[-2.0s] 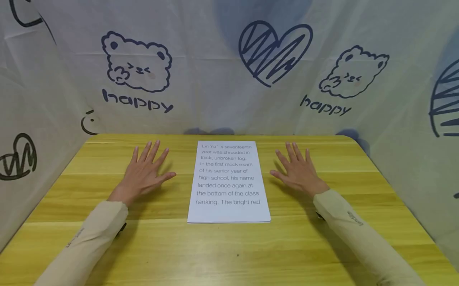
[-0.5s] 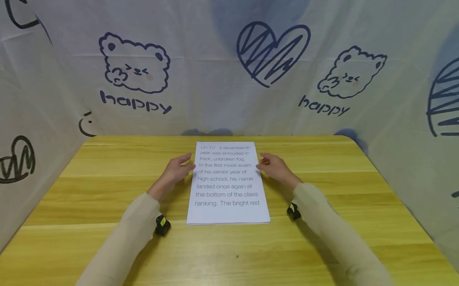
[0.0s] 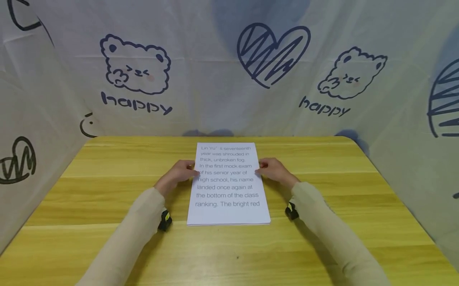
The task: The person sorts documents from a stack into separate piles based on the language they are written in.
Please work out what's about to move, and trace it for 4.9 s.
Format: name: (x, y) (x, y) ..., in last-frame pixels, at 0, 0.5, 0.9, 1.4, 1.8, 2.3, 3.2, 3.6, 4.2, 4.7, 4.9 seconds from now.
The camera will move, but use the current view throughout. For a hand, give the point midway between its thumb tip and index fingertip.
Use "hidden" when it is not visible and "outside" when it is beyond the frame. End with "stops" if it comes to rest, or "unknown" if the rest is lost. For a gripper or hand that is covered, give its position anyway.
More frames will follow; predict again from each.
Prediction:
white sheet with English text: (227, 180) (227, 180) (227, 179) (227, 179) (227, 176) (226, 170) (216, 170) (212, 172) (202, 173) (187, 174) (183, 175)
left hand: (198, 167) (201, 169) (203, 168) (198, 160) (195, 160) (193, 157) (184, 156) (180, 157) (171, 157) (156, 159) (152, 161)
right hand: (253, 168) (251, 168) (251, 167) (254, 161) (254, 158) (255, 155) (246, 153) (242, 155) (233, 154) (219, 155) (215, 155)

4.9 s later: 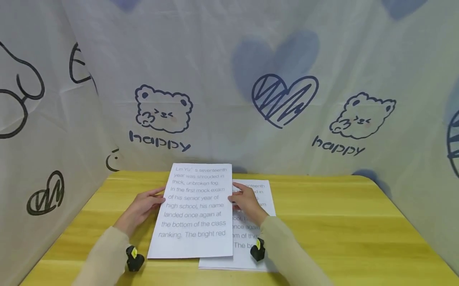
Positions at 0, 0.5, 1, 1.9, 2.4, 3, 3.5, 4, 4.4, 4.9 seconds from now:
white sheet with English text: (197, 207) (188, 207) (177, 211) (167, 215) stops
left hand: (168, 191) (160, 191) (149, 195) unknown
right hand: (229, 188) (220, 190) (211, 192) (201, 198) (200, 198) (208, 195) (226, 187) (247, 187) (260, 190) (270, 196)

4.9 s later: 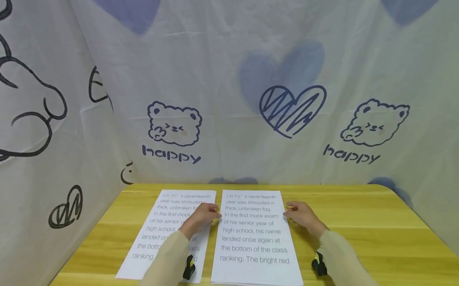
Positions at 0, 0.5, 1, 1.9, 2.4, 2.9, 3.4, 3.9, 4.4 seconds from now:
white sheet with English text: (254, 231) (254, 231) (253, 231) (254, 231) (254, 228) (251, 222) (247, 222) (240, 221) (228, 219)
left hand: (219, 208) (221, 210) (222, 211) (225, 209) (221, 204) (217, 200) (215, 200) (209, 200) (198, 198)
right hand: (281, 206) (277, 212) (277, 212) (278, 208) (278, 204) (277, 200) (275, 199) (268, 197) (258, 196)

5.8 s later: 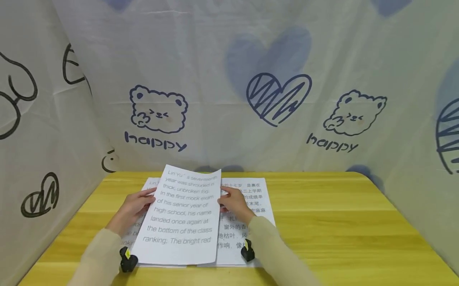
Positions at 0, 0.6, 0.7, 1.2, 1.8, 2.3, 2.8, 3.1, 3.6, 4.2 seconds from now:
white sheet with English text: (185, 213) (173, 214) (171, 214) (163, 214) stops
left hand: (158, 191) (147, 193) (145, 193) (139, 195) (138, 196) (141, 198) (139, 191) (158, 185) (195, 187) (206, 193)
right hand: (219, 190) (209, 192) (207, 192) (203, 193) (200, 195) (197, 196) (208, 188) (224, 183) (247, 185) (263, 190)

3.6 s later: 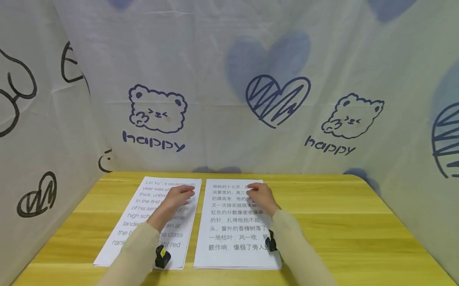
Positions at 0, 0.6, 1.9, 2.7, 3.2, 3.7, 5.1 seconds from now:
white sheet with Chinese text: (236, 219) (236, 219) (236, 218) (237, 216) (241, 204) (259, 201) (315, 219)
left hand: (193, 188) (204, 193) (207, 193) (206, 191) (208, 182) (221, 185) (277, 202)
right hand: (245, 186) (261, 191) (261, 194) (261, 188) (266, 180) (280, 174) (332, 193)

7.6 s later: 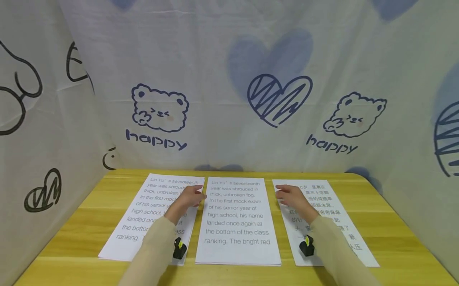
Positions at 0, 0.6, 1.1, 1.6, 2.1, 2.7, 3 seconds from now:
white sheet with English text: (237, 217) (237, 217) (233, 216) (237, 215) (236, 213) (235, 202) (223, 203)
left hand: (204, 189) (211, 201) (208, 200) (211, 195) (207, 190) (202, 183) (194, 184)
right hand: (273, 187) (265, 195) (263, 197) (261, 196) (264, 191) (262, 183) (252, 184)

